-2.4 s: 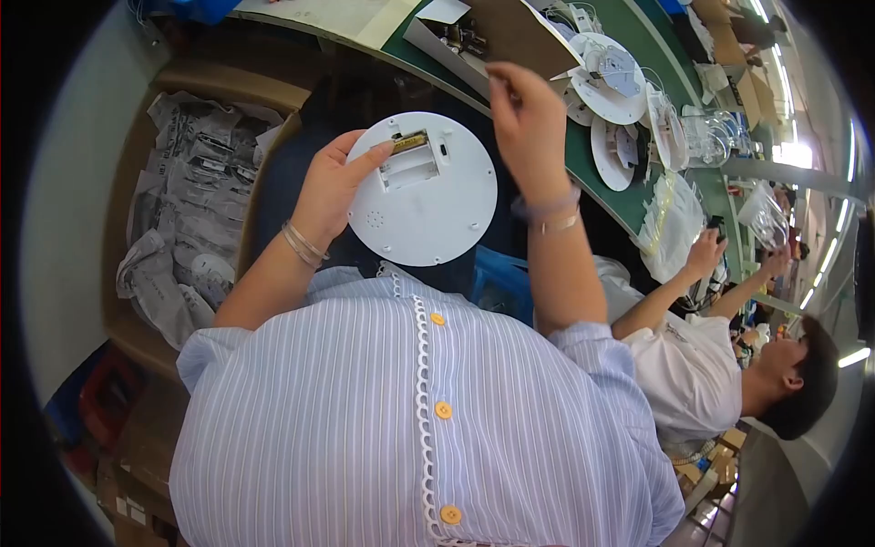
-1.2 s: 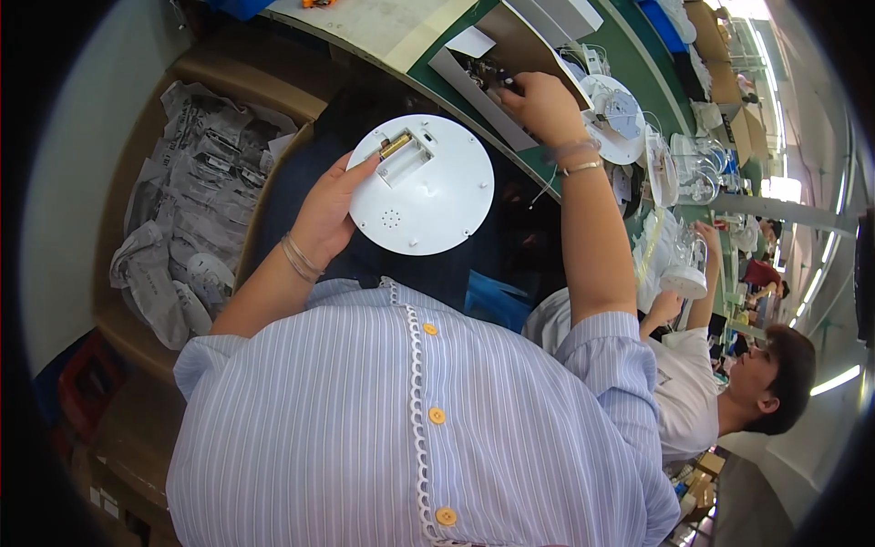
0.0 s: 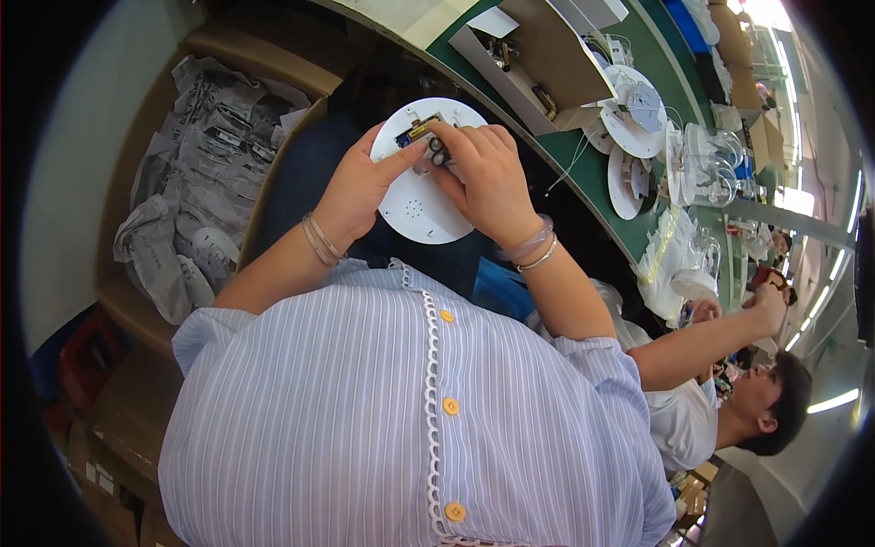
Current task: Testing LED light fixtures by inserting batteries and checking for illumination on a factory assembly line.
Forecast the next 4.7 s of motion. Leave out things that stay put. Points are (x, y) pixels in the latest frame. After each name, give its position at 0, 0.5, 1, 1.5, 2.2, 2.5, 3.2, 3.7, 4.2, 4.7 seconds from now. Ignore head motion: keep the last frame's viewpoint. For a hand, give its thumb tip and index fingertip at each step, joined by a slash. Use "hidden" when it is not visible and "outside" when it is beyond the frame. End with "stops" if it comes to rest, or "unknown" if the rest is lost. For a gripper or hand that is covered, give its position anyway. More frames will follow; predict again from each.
round white LED base plate: (428, 175) (435, 182) (438, 183) (433, 212) (447, 204) (469, 189) (471, 192) (466, 194) stops
gold and blue AA battery: (418, 130) (424, 137) (429, 142) (433, 167) (441, 155) (460, 137) (467, 142) (458, 142) (455, 148) (448, 150)
gold and blue AA battery: (436, 145) (450, 142) (440, 155) (435, 180) (445, 171) (467, 153) (473, 158) (462, 159) (461, 160) (453, 163)
gold and blue AA battery: (439, 160) (479, 131) (483, 143) (486, 155) (529, 127) (574, 143) (492, 176) (479, 175) (468, 177) (464, 179)
left hand: (421, 144)/(416, 123) (416, 148)/(418, 133) (415, 153)/(422, 139) (419, 174)/(427, 160) (426, 164)/(436, 149) (446, 151)/(455, 132) (453, 154)/(459, 132) (458, 178)/(452, 136) (453, 171)/(449, 140) (450, 187)/(443, 141)
right hand: (439, 164)/(437, 136) (467, 142)/(473, 127) (479, 141)/(510, 107) (455, 189)/(464, 162) (515, 133)/(519, 113) (553, 159)/(562, 132) (502, 192)/(512, 173) (496, 207)/(501, 166) (465, 222)/(455, 185) (509, 194)/(519, 158)

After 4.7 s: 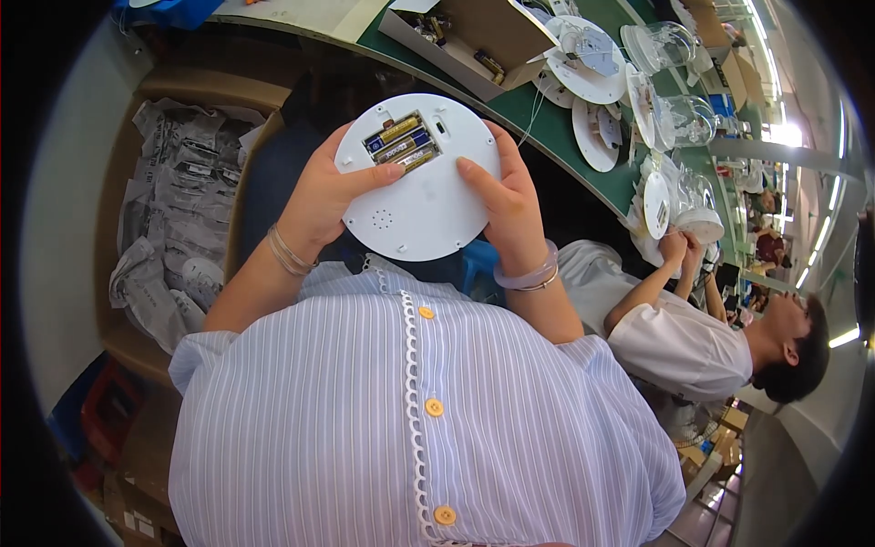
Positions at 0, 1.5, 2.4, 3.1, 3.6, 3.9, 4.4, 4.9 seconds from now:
round white LED base plate: (417, 178) hidden (213, 221) (172, 331) (272, 183) (427, 139) (466, 125) (497, 112)
gold and blue AA battery: (392, 133) hidden hidden hidden hidden (294, 116) (414, 116) hidden
gold and blue AA battery: (401, 145) hidden hidden hidden hidden (320, 133) (431, 124) hidden
gold and blue AA battery: (414, 159) hidden hidden hidden hidden (347, 147) (447, 133) hidden
right hand: (462, 163)/(469, 126) (460, 180)/(459, 211) (444, 165)/(431, 226) (404, 190)/(389, 246) (414, 189)/(397, 157) (514, 196)/(478, 165) (550, 149)/(523, 138) (563, 172)/(541, 147)

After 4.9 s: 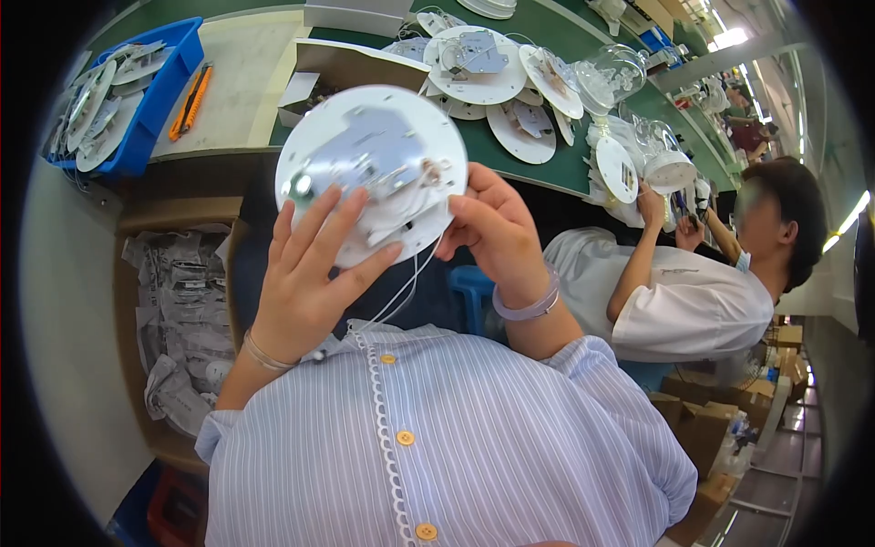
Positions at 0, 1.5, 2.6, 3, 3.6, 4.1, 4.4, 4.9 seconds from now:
round white LED base plate: (372, 174) (545, 81) stops
round white LED base plate: hidden (210, 382) (236, 370) (225, 383) (183, 280) (228, 235) (268, 245) (320, 241)
gold and blue AA battery: hidden hidden hidden hidden (361, 83) (369, 131) (357, 153) (413, 158)
gold and blue AA battery: hidden hidden hidden hidden hidden (391, 165) (406, 168) (430, 172)
left hand: (360, 270)/(389, 245) (285, 266)/(292, 244) (254, 368)/(228, 351) (240, 381)/(223, 370) (142, 300)/(161, 275) (268, 250)/(250, 227) (296, 265)/(305, 245) (325, 307)/(298, 210)
right hand: (459, 197)/(436, 180) (604, 145)/(596, 154) (361, 99)/(355, 71) (362, 99)/(359, 81) (367, 89)/(375, 84) (375, 119)/(359, 133) (359, 169)/(361, 180) (399, 174)/(393, 174)

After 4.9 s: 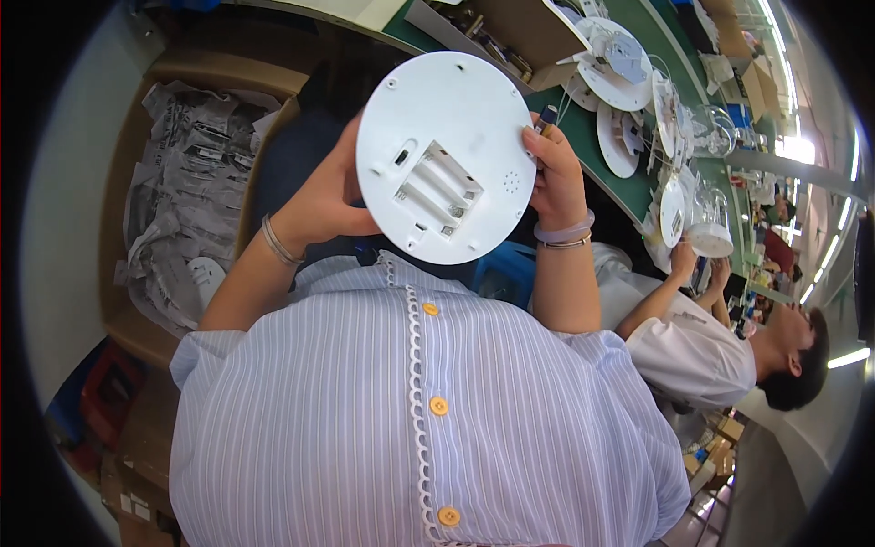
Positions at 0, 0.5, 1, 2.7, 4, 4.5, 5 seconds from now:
round white LED base plate: (446, 157) (443, 154) (441, 151) (426, 144) (428, 149) (434, 146) (420, 131)
gold and blue AA battery: (544, 120) (591, 135) (458, 168) (431, 158) (432, 161) (435, 156) (416, 147)
gold and blue AA battery: (550, 141) (567, 157) hidden (535, 161) (432, 177) (429, 172) (416, 164)
left hand: (393, 229)/(400, 111) (400, 139)/(423, 135) (412, 148)/(431, 145) (397, 149)/(417, 147) (398, 148)/(421, 150) (400, 149)/(411, 134) (396, 158)/(396, 127)
right hand: (525, 128)/(515, 124) (568, 125)/(545, 132) (457, 180)/(464, 167) (500, 157)/(536, 123) (449, 200)/(451, 149) (489, 167)/(479, 158) (473, 160)/(464, 149)

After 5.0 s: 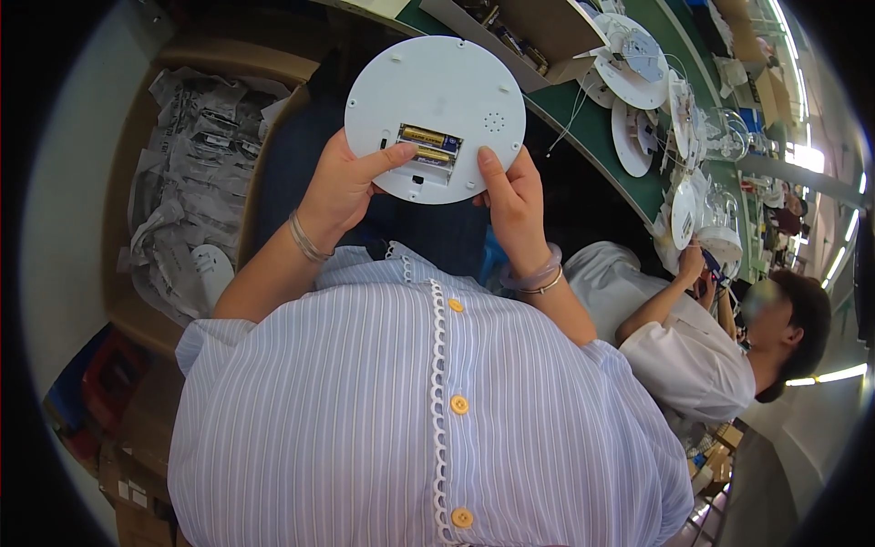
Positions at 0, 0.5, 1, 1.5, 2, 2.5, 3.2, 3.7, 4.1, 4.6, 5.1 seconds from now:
round white LED base plate: (435, 120) (418, 99) (419, 107) (418, 110) (409, 100) (417, 97) (422, 105) (287, 53) (232, 57) (129, 295) (212, 166)
gold and blue AA battery: (429, 137) (416, 117) (408, 128) (411, 122) (414, 111) (425, 113) (424, 117) hidden hidden hidden hidden
gold and blue AA battery: (428, 155) (416, 135) (409, 144) (408, 139) (416, 127) (425, 130) (424, 137) hidden hidden hidden hidden
gold and blue AA battery: hidden hidden hidden hidden (509, 88) (432, 148) (423, 155) hidden hidden hidden hidden
left hand: (408, 147)/(409, 116) (388, 129)/(392, 100) (382, 134)/(373, 97) (357, 115)/(381, 104) (367, 110)/(392, 100) (373, 110)/(394, 96) (369, 114)/(392, 99) (214, 102)/(258, 64) (171, 125)/(198, 82) (170, 245)/(92, 206) (207, 266)/(189, 152)
right hand: (487, 152)/(478, 141) (479, 129)/(464, 128) (467, 141)/(459, 132) (511, 41)/(513, 34) (513, 93)/(527, 67) (451, 160)/(480, 125) (457, 166)/(484, 107) (440, 234)/(421, 232) (479, 202)/(441, 177) (470, 267)/(424, 191) (452, 206)/(447, 96)

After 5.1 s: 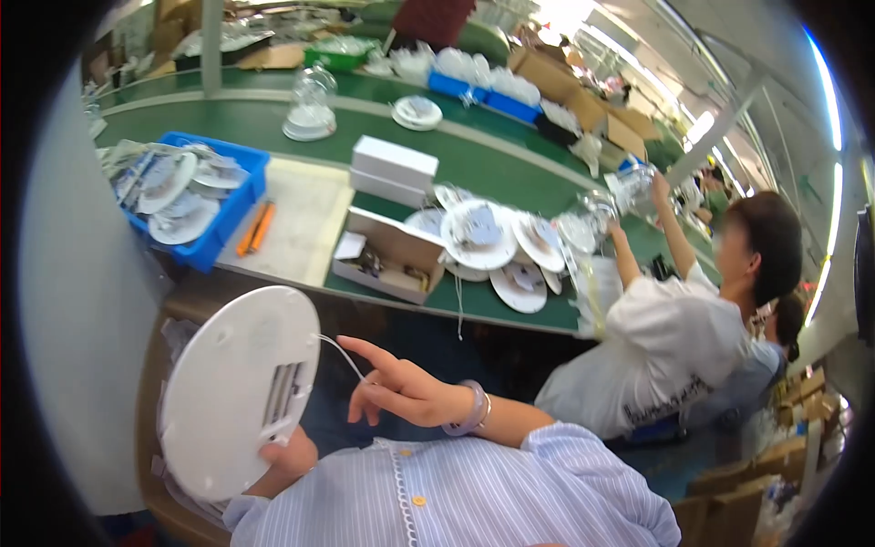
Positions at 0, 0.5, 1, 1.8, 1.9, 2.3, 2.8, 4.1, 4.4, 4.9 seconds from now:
round white LED base plate: (241, 392) (239, 395) (386, 352) (555, 212) (561, 215) (548, 238) stops
round white LED base plate: (242, 477) (242, 477) (242, 477) (242, 477) (242, 477) (242, 477) (242, 477) (241, 480) (226, 463) (278, 362)
left hand: (247, 448)/(222, 385) (250, 459)/(217, 401) (351, 384)/(361, 359) (332, 377)/(319, 359) (330, 376)/(318, 357) (331, 377)/(322, 358) (325, 378)/(314, 355) (263, 493)/(231, 468) (211, 458)/(206, 443) (265, 396)/(264, 363)
right hand: (367, 392)/(344, 338) (372, 387)/(349, 333) (445, 341)/(415, 330) (573, 252)/(568, 250) (572, 249)/(567, 246) (562, 260)/(552, 255) (562, 266)/(546, 273) (382, 252)/(389, 233) (374, 246)/(385, 239) (396, 244)/(402, 243)

